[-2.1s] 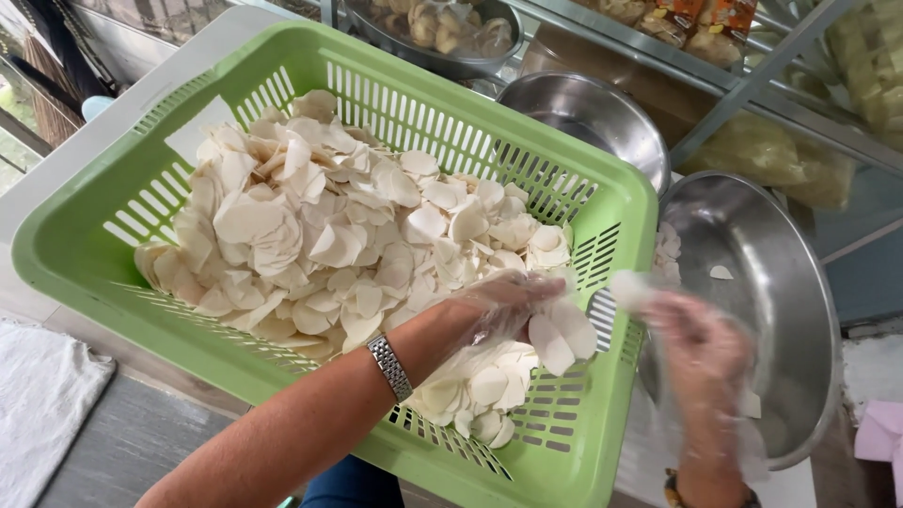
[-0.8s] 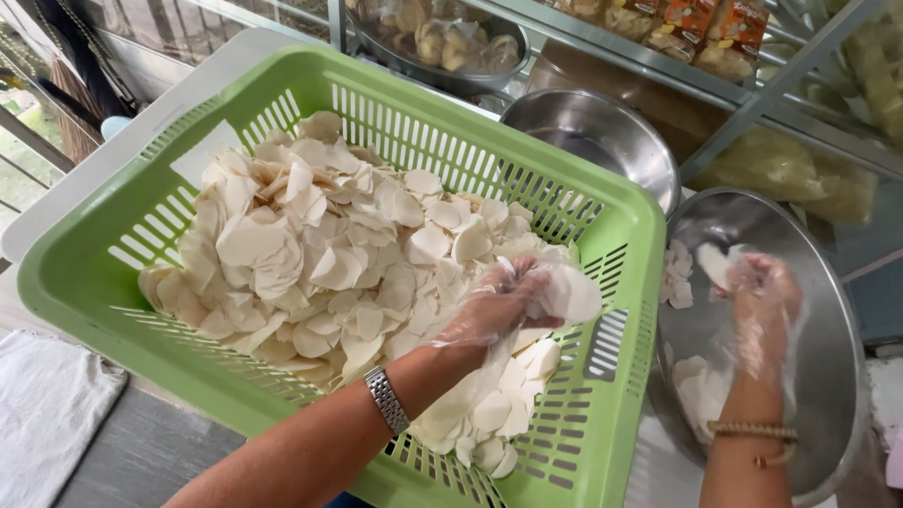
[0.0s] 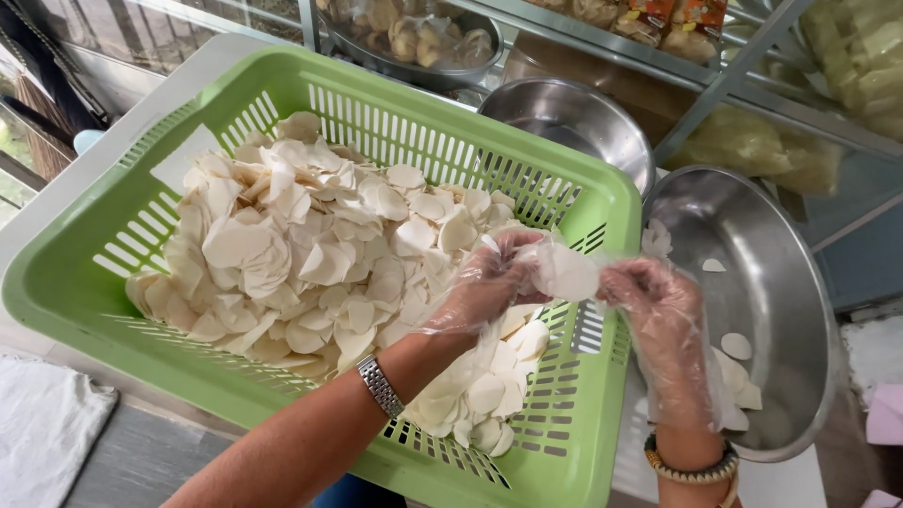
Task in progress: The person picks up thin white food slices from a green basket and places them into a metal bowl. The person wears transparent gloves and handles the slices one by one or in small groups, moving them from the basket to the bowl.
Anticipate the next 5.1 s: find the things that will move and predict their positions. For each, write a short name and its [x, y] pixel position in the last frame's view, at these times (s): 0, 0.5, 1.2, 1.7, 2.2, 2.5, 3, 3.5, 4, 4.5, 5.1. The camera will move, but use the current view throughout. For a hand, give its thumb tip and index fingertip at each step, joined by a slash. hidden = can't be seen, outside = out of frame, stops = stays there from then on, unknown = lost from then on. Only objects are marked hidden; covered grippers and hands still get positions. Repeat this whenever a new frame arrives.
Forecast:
handful of white slices: [562, 271] [563, 279] [557, 291] [564, 296] [555, 283] [557, 291] [559, 300] [564, 303] [524, 269] [541, 285] [562, 284]
thin white slice: hidden [580, 286] [706, 311] hidden hidden hidden hidden hidden hidden hidden hidden
left hand: [534, 258]/[542, 238] [546, 263]/[561, 243] [537, 275]/[555, 264] [555, 239]/[574, 278] [552, 270]/[555, 285] [554, 273]/[558, 293] [561, 276]/[567, 284] [559, 279]/[565, 284] [518, 253]/[515, 262] [542, 259]/[538, 269] [543, 277]/[558, 259]
right hand: [602, 277]/[603, 272] [593, 284]/[599, 276] [726, 312]/[728, 305] [607, 287]/[620, 271] [550, 312]/[574, 275] [569, 299]/[578, 282] [580, 311]/[583, 301] [617, 276]/[620, 271] [620, 134]/[620, 133] [590, 247]/[574, 247] [747, 342]/[750, 345]

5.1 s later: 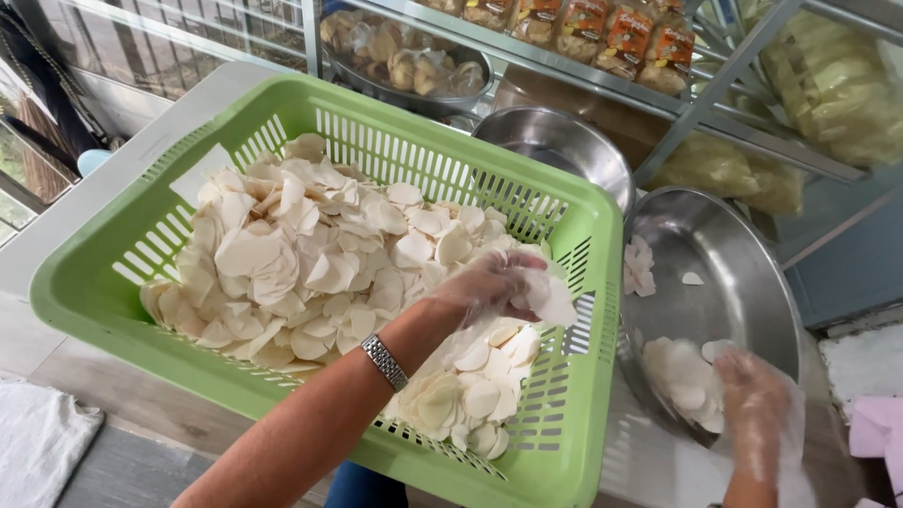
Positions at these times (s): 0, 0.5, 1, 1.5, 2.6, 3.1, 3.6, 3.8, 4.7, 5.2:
thin white slice: hidden [566, 317] [728, 373] hidden hidden hidden hidden hidden hidden hidden
left hand: [530, 290]/[544, 274] [551, 300]/[557, 270] [543, 286]/[552, 276] [523, 291]/[533, 271] [557, 273]/[546, 267] [536, 285]/[534, 276] [544, 298]/[548, 294] [551, 296]/[555, 297] [551, 291]/[555, 299] [559, 309]/[556, 315]
right hand: [718, 352]/[722, 356] [585, 323]/[589, 308] [739, 379]/[752, 370] [539, 328]/[544, 297] [547, 307]/[549, 300] [570, 296]/[561, 312] [578, 297]/[570, 305] [575, 299]/[565, 306] [578, 299]/[572, 296] [563, 318]/[570, 300]

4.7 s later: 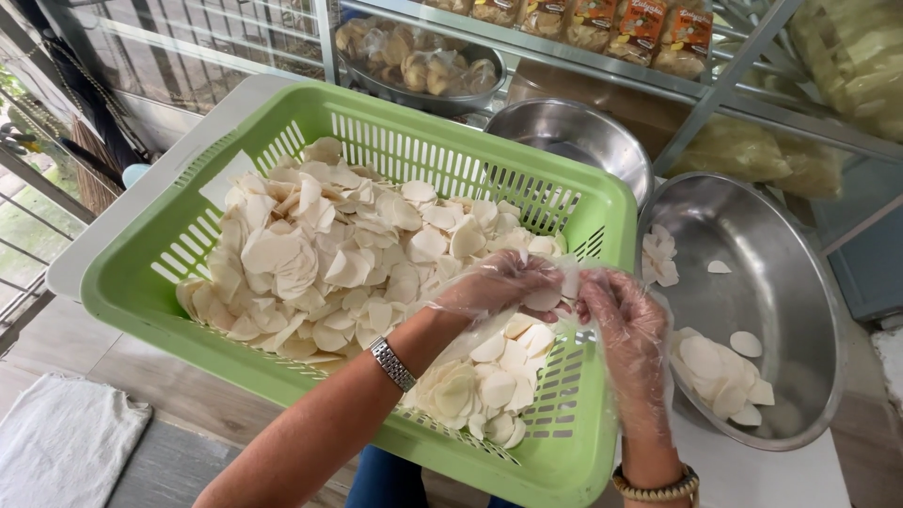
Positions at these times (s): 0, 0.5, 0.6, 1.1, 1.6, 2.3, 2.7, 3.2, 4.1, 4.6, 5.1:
handful of white slices: [553, 289] [552, 289] [551, 289] [570, 294] [544, 283] [518, 298] [526, 292] [547, 280] [547, 289] [538, 285] [545, 297]
thin white slice: hidden hidden hidden [584, 297] [625, 274] [653, 263] hidden hidden hidden hidden hidden
left hand: [559, 277]/[564, 285] [566, 294]/[563, 301] [565, 293]/[568, 294] [572, 287]/[571, 295] [560, 271]/[555, 280] [522, 288]/[528, 273] [505, 227]/[544, 274] [539, 252]/[566, 284] [557, 271]/[559, 272] [538, 274]/[547, 282] [546, 283]/[541, 291]
right hand: [585, 282]/[579, 280] [570, 302]/[577, 284] [568, 304]/[575, 284] [606, 302]/[600, 301] [650, 273]/[645, 277] [672, 276]/[670, 277] [643, 239]/[638, 253] [572, 292]/[566, 286] [570, 293]/[570, 287] [752, 326]/[672, 297] [734, 334]/[747, 323]

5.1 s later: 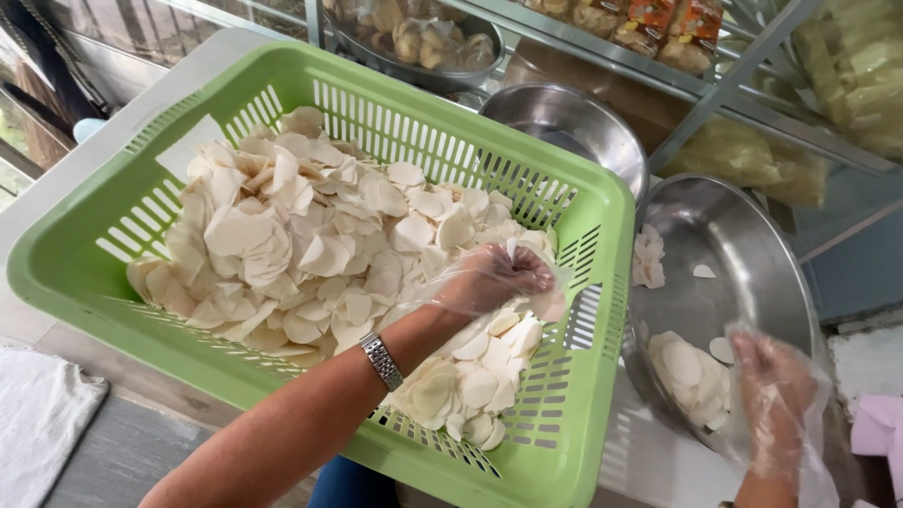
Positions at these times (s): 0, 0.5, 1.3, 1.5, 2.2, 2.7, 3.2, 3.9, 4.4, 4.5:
handful of white slices: hidden hidden hidden hidden [518, 219] [530, 227] [532, 226] [539, 243] [537, 236] [537, 236]
left hand: [547, 281]/[542, 289] [542, 281]/[535, 300] [500, 342]/[508, 323] [519, 348]/[531, 310] [516, 192]/[528, 195] [531, 238]/[531, 200] [538, 226]/[532, 186] [525, 234]/[529, 210] [529, 241]/[521, 236] [528, 242]/[523, 231]
right hand: [729, 341]/[744, 330] [650, 309]/[649, 297] [713, 353]/[718, 360] [707, 342]/[707, 341] [540, 262]/[548, 222] [551, 256]/[561, 229] [536, 252]/[554, 224] [748, 361]/[756, 354] [553, 287]/[551, 259] [556, 286]/[551, 261]

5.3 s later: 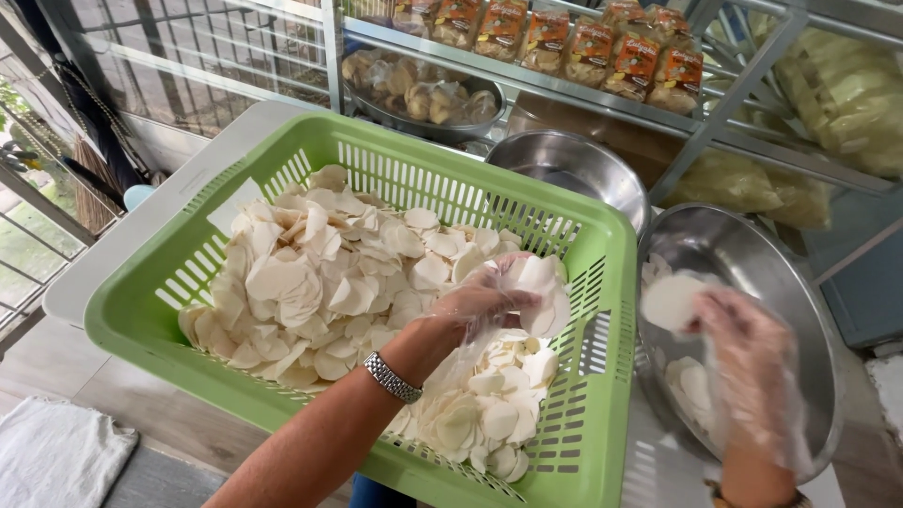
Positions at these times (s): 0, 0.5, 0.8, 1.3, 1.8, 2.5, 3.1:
handful of white slices: [543, 292] [539, 294] [525, 273] [527, 272] [543, 288] [531, 275] [542, 301]
thin white slice: [673, 302] [695, 387] [695, 387] hidden hidden hidden hidden
left hand: [539, 298]/[537, 261] [535, 301]/[513, 270] [541, 288]/[516, 282] [535, 278]/[521, 249] [542, 288]/[521, 254] [536, 277]/[523, 254] [547, 316]/[538, 285]
right hand: [700, 306]/[697, 294] [716, 341]/[729, 336] [538, 314]/[560, 278] [560, 312]/[572, 311] [729, 378]/[754, 375] [659, 322]/[666, 302] [630, 336]/[620, 315]

